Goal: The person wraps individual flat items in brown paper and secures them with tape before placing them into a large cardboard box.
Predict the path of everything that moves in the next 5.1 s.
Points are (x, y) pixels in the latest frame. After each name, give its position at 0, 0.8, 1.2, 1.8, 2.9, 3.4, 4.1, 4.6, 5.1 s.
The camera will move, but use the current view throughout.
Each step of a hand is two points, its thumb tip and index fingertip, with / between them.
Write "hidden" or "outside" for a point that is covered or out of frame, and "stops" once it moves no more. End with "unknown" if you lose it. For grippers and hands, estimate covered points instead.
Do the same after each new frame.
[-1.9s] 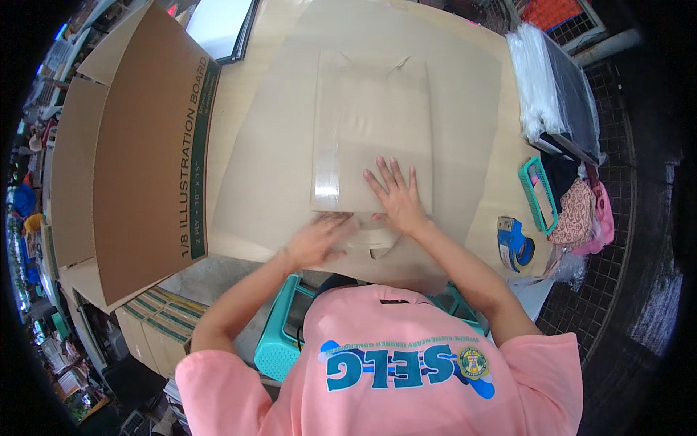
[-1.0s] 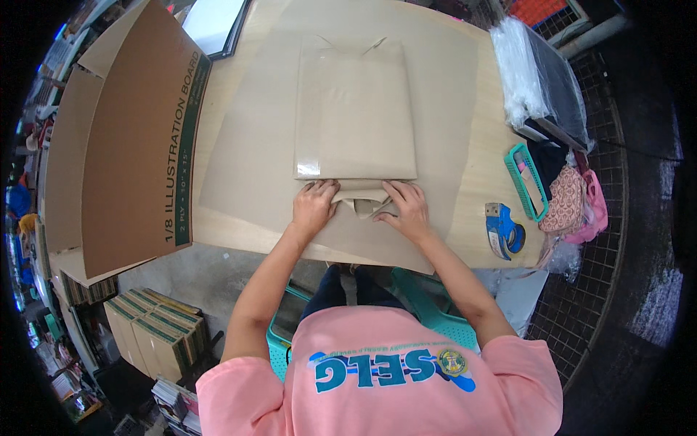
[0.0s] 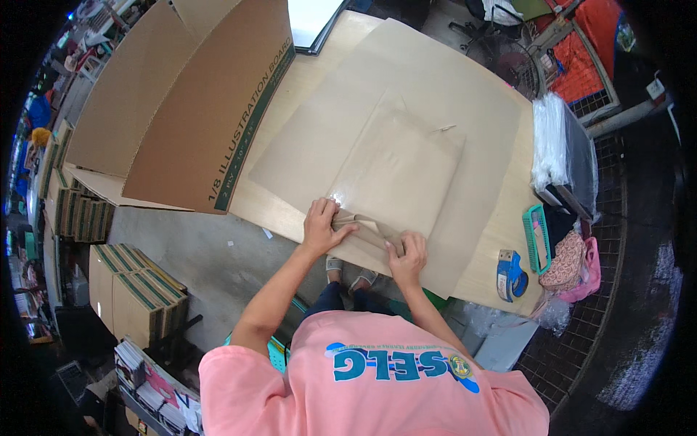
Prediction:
brown paper-wrapped package: (399, 180) (405, 188) (399, 184) (396, 182) (395, 180) (482, 179) hidden (148, 56) (195, 67)
blue tape dispenser: (511, 276) (510, 271) (454, 223) (405, 224) (490, 237) stops
left hand: (354, 225)/(338, 210) (348, 211)/(323, 198) (343, 210)/(315, 200) (343, 212)/(315, 204) (333, 173)/(316, 151) (420, 184)/(391, 122) unknown
right hand: (390, 245)/(400, 237) (496, 280)/(521, 268) (458, 243)/(465, 203) (405, 229)/(390, 204) (436, 246)/(460, 224) (522, 190)/(523, 170) unknown

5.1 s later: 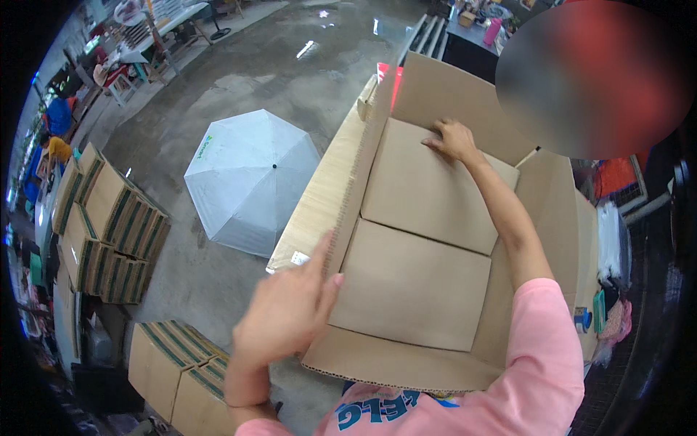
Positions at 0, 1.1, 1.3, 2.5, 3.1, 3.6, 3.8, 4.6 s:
brown paper-wrapped package: (436, 191) (445, 207) (463, 217) hidden hidden hidden hidden hidden
plastic-wrapped black board pack: (622, 254) (622, 254) (622, 254) (618, 247) (619, 269) (599, 317) (593, 304) (561, 256)
left hand: (331, 279)/(319, 228) (426, 164)/(407, 155) (453, 112)/(438, 91) (502, 284)/(494, 271) (565, 283)/(557, 271) (591, 277)/(575, 280) (578, 264)/(560, 268) (545, 232)/(529, 237)
right hand: (422, 134)/(434, 126) (463, 213)/(477, 204) (481, 156)/(486, 153) (618, 264)/(612, 268) (614, 290)/(612, 289) (607, 351)/(607, 345) (606, 333)/(605, 326) (578, 278)/(577, 276)

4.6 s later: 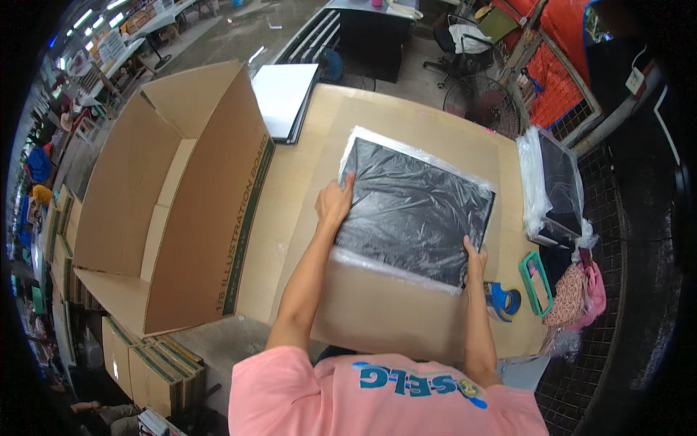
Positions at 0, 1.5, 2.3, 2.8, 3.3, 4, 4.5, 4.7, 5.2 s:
blue tape dispenser: (502, 301) (519, 305) (525, 313) stops
plastic-wrapped black board pack: (414, 210) (417, 222) (421, 222) (445, 234) (429, 186) (430, 173) (430, 173) (430, 173) hidden
brown wrapping paper sheet: (392, 300) (389, 285) (391, 283) (404, 287) (401, 214) (393, 217) (403, 214) (400, 212) (400, 219)
left hand: (351, 178)/(339, 189) (343, 344)/(362, 331) (344, 336)/(341, 332) (357, 287)/(361, 287) (425, 259)/(428, 236) (424, 266)/(426, 241) (427, 265)/(427, 240) (427, 264)/(428, 240) (416, 244)/(399, 226)
right hand: (465, 242)/(478, 240) (505, 313)/(524, 294) (463, 261)/(452, 265) (472, 320)/(470, 310) (467, 216)/(472, 210) (438, 135)/(443, 120) (448, 124)/(445, 122) (455, 121)/(451, 115) (423, 237)/(422, 217)

